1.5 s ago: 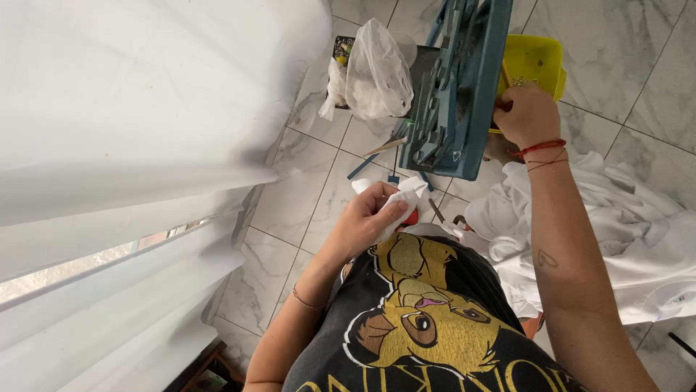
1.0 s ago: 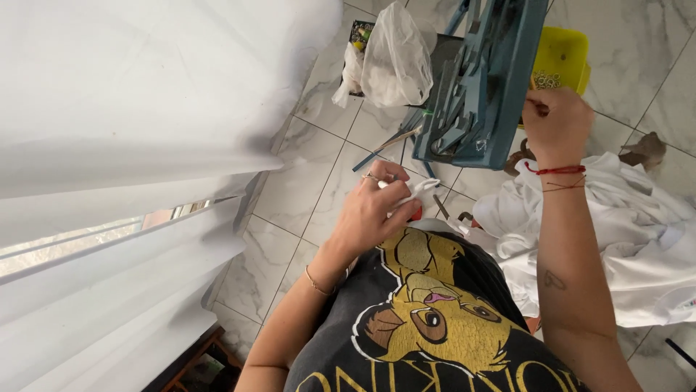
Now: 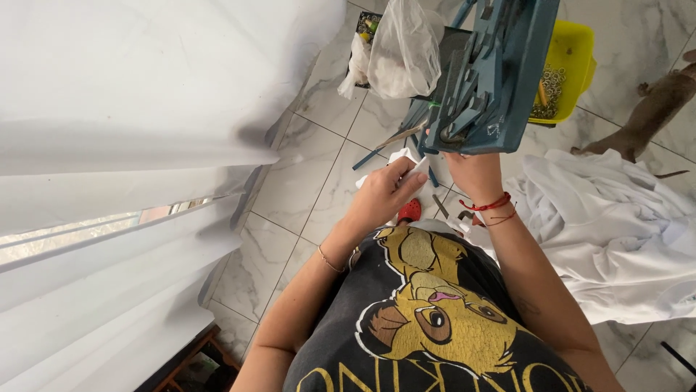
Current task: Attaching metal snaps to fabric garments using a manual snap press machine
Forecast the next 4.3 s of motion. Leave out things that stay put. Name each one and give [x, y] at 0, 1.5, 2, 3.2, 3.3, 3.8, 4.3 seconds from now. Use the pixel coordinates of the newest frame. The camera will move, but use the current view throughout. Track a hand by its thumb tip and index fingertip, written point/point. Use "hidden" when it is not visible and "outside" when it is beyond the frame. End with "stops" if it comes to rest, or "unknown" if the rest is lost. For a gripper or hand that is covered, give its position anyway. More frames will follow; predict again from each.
small white garment: [405, 166] [409, 147] [418, 159] [420, 171] [421, 171] [425, 185] [419, 177]
left hand: [421, 178]/[415, 181] [419, 143]/[418, 147] [420, 146]/[417, 150] [433, 188]/[428, 204] [429, 190]/[429, 199] [422, 186]/[422, 195] [421, 178]/[417, 189]
right hand: [451, 129]/[445, 138] [440, 133]/[441, 137] [443, 135]/[445, 133] [525, 21]/[525, 25] [520, 25]/[520, 28] [493, 71]/[492, 70] [437, 144]/[439, 134]

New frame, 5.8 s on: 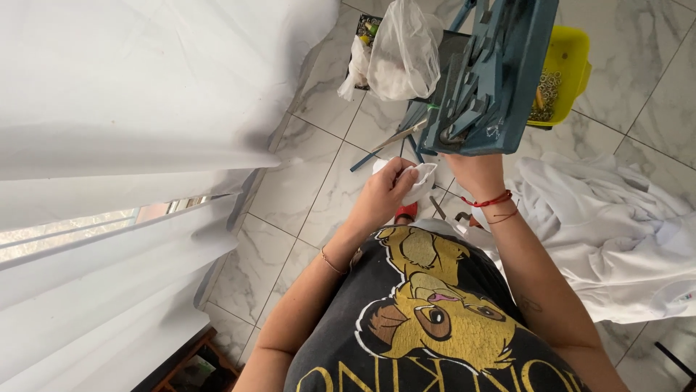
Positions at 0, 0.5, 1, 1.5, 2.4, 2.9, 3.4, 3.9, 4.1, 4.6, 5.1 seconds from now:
small white garment: [418, 177] [421, 180] [427, 171] [423, 160] [425, 162] [426, 170] [450, 192] [442, 185] [446, 187] [440, 199] [434, 186]
left hand: [412, 172]/[414, 174] [414, 174]/[419, 175] [424, 149]/[423, 152] [421, 143]/[418, 152] [422, 140]/[417, 147] [426, 161]/[431, 163] [439, 179]/[441, 173] [432, 178]/[436, 172] [445, 186]/[447, 181] [426, 182]/[428, 184] [444, 207]/[429, 193]
right hand: [452, 121]/[458, 124] [445, 144]/[439, 152] [440, 144]/[441, 146] [445, 133]/[448, 134] [449, 116]/[453, 110] [432, 178]/[445, 164] [463, 183]/[448, 181] [446, 193]/[448, 196] [457, 181]/[461, 171] [450, 190]/[449, 193] [460, 161]/[471, 158]

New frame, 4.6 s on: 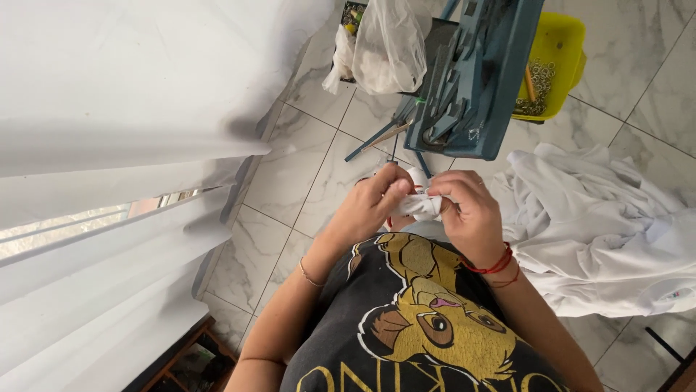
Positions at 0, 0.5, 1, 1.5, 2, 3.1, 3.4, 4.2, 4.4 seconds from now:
small white garment: [421, 201] [416, 188] [405, 186] [403, 188] [404, 187] [396, 186] [390, 190] [383, 186] [368, 201]
left hand: [406, 185]/[410, 185] [425, 209]/[411, 194] [414, 211]/[405, 197] [412, 214]/[404, 198] [411, 209]/[407, 195] [403, 210]/[398, 196] [398, 212]/[393, 198] [381, 204]/[379, 190] [342, 207]/[340, 202]
right hand: [432, 192]/[430, 195] [443, 161]/[454, 158] [465, 86]/[464, 81] [431, 144]/[423, 131] [508, 96]/[512, 103] [459, 113]/[468, 141] [425, 133]/[433, 127] [432, 143]/[436, 128] [409, 208]/[414, 189]

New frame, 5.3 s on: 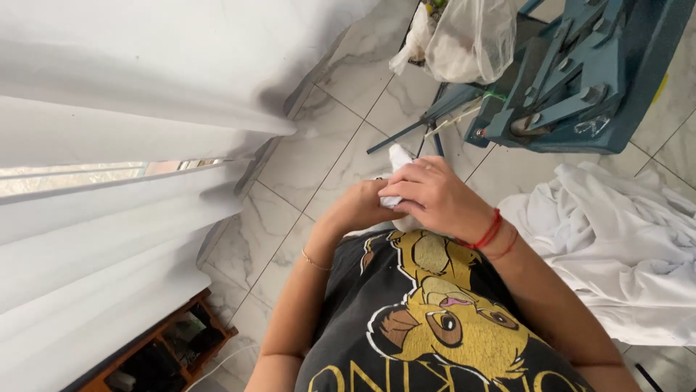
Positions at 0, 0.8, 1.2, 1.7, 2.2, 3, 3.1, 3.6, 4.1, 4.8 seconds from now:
small white garment: [394, 187] [437, 166] [462, 199] [462, 204] [471, 196] [471, 198] [468, 198] [475, 199] [474, 166] [471, 146]
left hand: [400, 215]/[401, 194] [434, 235]/[437, 211] [460, 211]/[468, 183] [464, 215]/[461, 201] [456, 221]/[474, 196] [459, 198]/[464, 205] [450, 189]/[453, 210] [467, 221]/[469, 213] [472, 156]/[471, 151] [473, 132]/[469, 131]
right hand: [388, 209]/[386, 196] [451, 187]/[459, 193] [470, 192]/[463, 196] [489, 205]/[481, 197] [500, 193]/[497, 196] [505, 190]/[494, 199] [501, 192]/[494, 202] [488, 201]/[489, 204] [493, 153]/[490, 151] [496, 123]/[512, 118]

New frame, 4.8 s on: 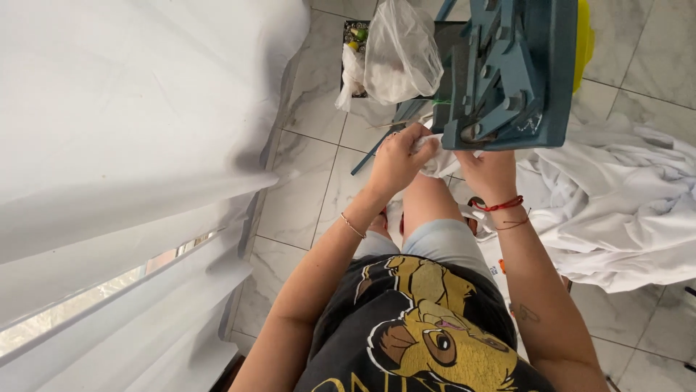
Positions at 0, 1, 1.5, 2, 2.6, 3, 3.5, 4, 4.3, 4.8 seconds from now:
small white garment: [436, 157] [438, 161] [444, 183] [450, 192] [436, 189] [442, 189] [440, 184] [436, 182] [444, 187] [440, 193]
left hand: [433, 144]/[431, 142] [434, 148]/[432, 146] [457, 189]/[457, 189] [447, 195]/[444, 192] [444, 189]/[441, 188] [440, 187]/[438, 186] [448, 187]/[448, 188] [438, 180]/[433, 191] [444, 187]/[444, 190] [442, 189]/[447, 200]
right hand: [451, 131]/[464, 120] [455, 142]/[460, 147] [514, 70]/[514, 77] [508, 61]/[503, 50] [492, 105]/[482, 93] [455, 146]/[450, 128] [521, 78]/[528, 71] [541, 66]/[541, 69] [453, 135]/[461, 121] [445, 148]/[460, 126]

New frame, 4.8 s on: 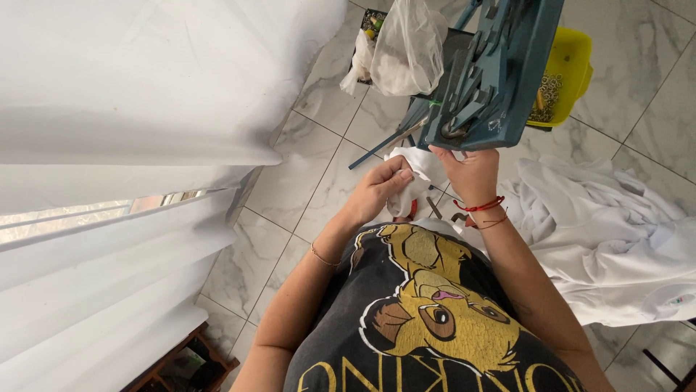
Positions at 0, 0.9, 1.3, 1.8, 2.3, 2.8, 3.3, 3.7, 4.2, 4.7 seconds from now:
small white garment: [411, 180] [414, 200] [426, 201] [436, 204] [429, 160] [419, 148] [419, 147] [421, 142] [432, 192] [427, 194]
left hand: [413, 176]/[416, 188] [393, 164]/[398, 176] [437, 221]/[437, 192] [436, 196]/[434, 194] [423, 140]/[420, 139] [420, 138]/[415, 140] [424, 140]/[417, 140] [419, 132]/[414, 128] [367, 160]/[346, 149] [418, 189]/[419, 180]
right hand: [430, 146]/[447, 128] [448, 211]/[450, 205] [435, 196]/[432, 199] [445, 204]/[445, 199] [441, 130]/[442, 136] [441, 120]/[443, 129] [435, 114]/[439, 127] [439, 144]/[443, 154] [458, 178]/[456, 183] [444, 185]/[441, 175]

